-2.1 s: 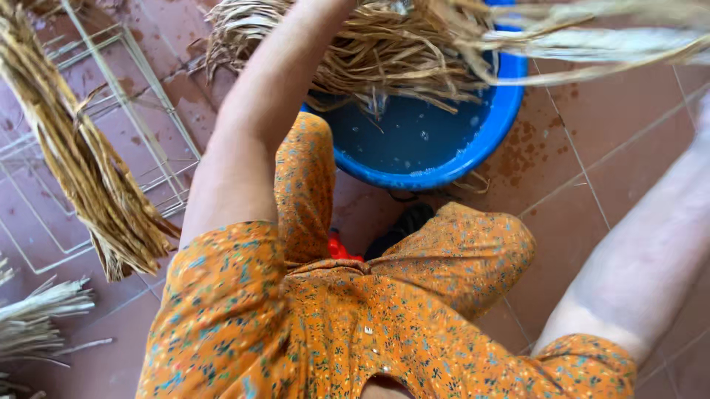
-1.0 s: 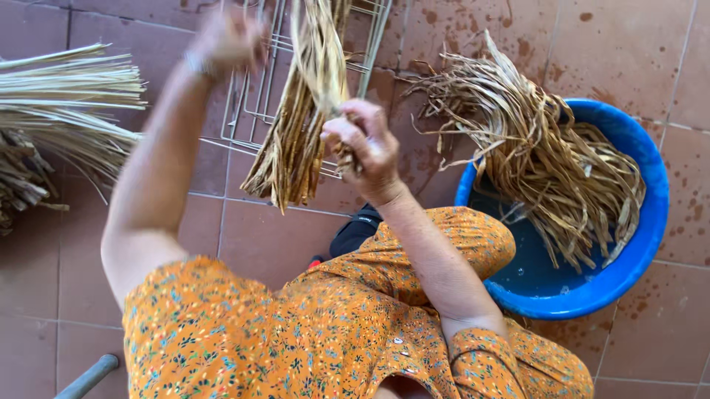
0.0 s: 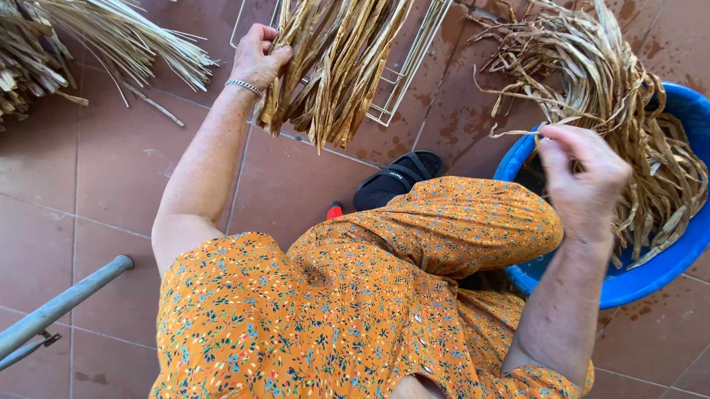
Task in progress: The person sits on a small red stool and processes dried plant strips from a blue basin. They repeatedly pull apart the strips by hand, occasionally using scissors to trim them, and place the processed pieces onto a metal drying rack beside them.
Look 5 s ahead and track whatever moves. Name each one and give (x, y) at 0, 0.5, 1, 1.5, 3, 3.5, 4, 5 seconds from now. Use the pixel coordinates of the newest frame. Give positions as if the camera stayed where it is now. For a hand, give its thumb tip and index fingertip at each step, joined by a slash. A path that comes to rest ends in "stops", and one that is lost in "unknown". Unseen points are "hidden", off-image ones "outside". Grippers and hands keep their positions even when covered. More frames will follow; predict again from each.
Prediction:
thick bundle of tan plant strips: (302, 33) outside outside outside hidden hidden hidden hidden
thin bunch of tan plant strips: hidden hidden hidden (542, 170) (533, 214) (517, 270) (508, 257) (519, 253)
left hand: (289, 51)/(277, 35) (403, 31)/(411, 16) (529, 204)/(543, 194) (546, 224)/(551, 227) (550, 295)/(541, 285) (494, 239)/(497, 236) (480, 169)/(486, 168) (546, 270)/(554, 264)
right hand: (545, 142)/(546, 134) (620, 258)/(620, 255) (596, 293)/(599, 292) (557, 258)/(537, 250) (612, 322)/(604, 313) (608, 398)/(606, 394) (613, 335)/(607, 324) (590, 281)/(582, 269)

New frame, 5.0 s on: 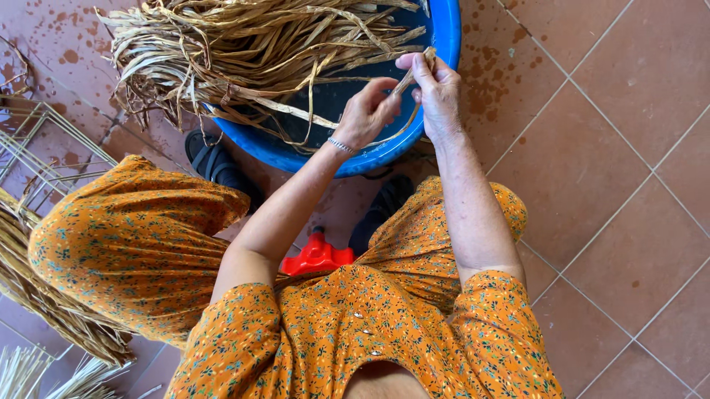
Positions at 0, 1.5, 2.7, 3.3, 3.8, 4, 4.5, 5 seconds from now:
thin bunch of tan plant strips: (372, 122) (436, 114) (385, 139) (366, 116) (390, 125) (436, 111) (443, 101) (436, 73)
left hand: (396, 99)/(396, 86) (359, 148)/(354, 145) (381, 92)/(389, 86) (430, 74)/(428, 71) (444, 118)/(434, 120) (409, 139)/(399, 139) (307, 131)/(304, 132) (365, 135)/(376, 126)
right hand: (419, 55)/(408, 57) (625, 61)/(622, 54) (426, 62)/(424, 65) (440, 56)/(426, 58) (533, 39)/(521, 38) (582, 42)/(572, 38) (642, 63)/(635, 52) (605, 41)/(584, 24)

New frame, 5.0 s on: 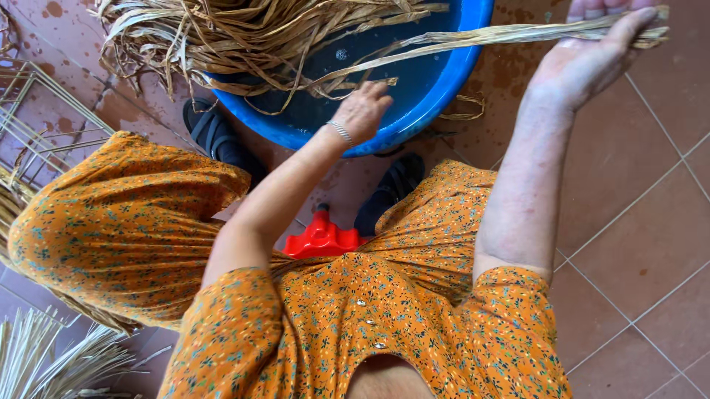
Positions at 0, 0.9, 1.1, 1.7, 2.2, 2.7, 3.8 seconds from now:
thin bunch of tan plant strips: (460, 40) (406, 101) (407, 103) (442, 81) (470, 71) (439, 94) (415, 107)
left hand: (377, 108)/(389, 99) (426, 33)/(418, 11) (436, 32)/(438, 24) (439, 98)/(433, 93) (334, 102)/(331, 102) (340, 69)/(342, 60) (400, 99)/(406, 81)
right hand: (663, 10)/outside (443, 12)/(435, 11) (458, 9)/(448, 9) (576, 2)/(562, 3) (695, 7)/(677, 2) (549, 11)/(534, 6) (446, 31)/(437, 30)

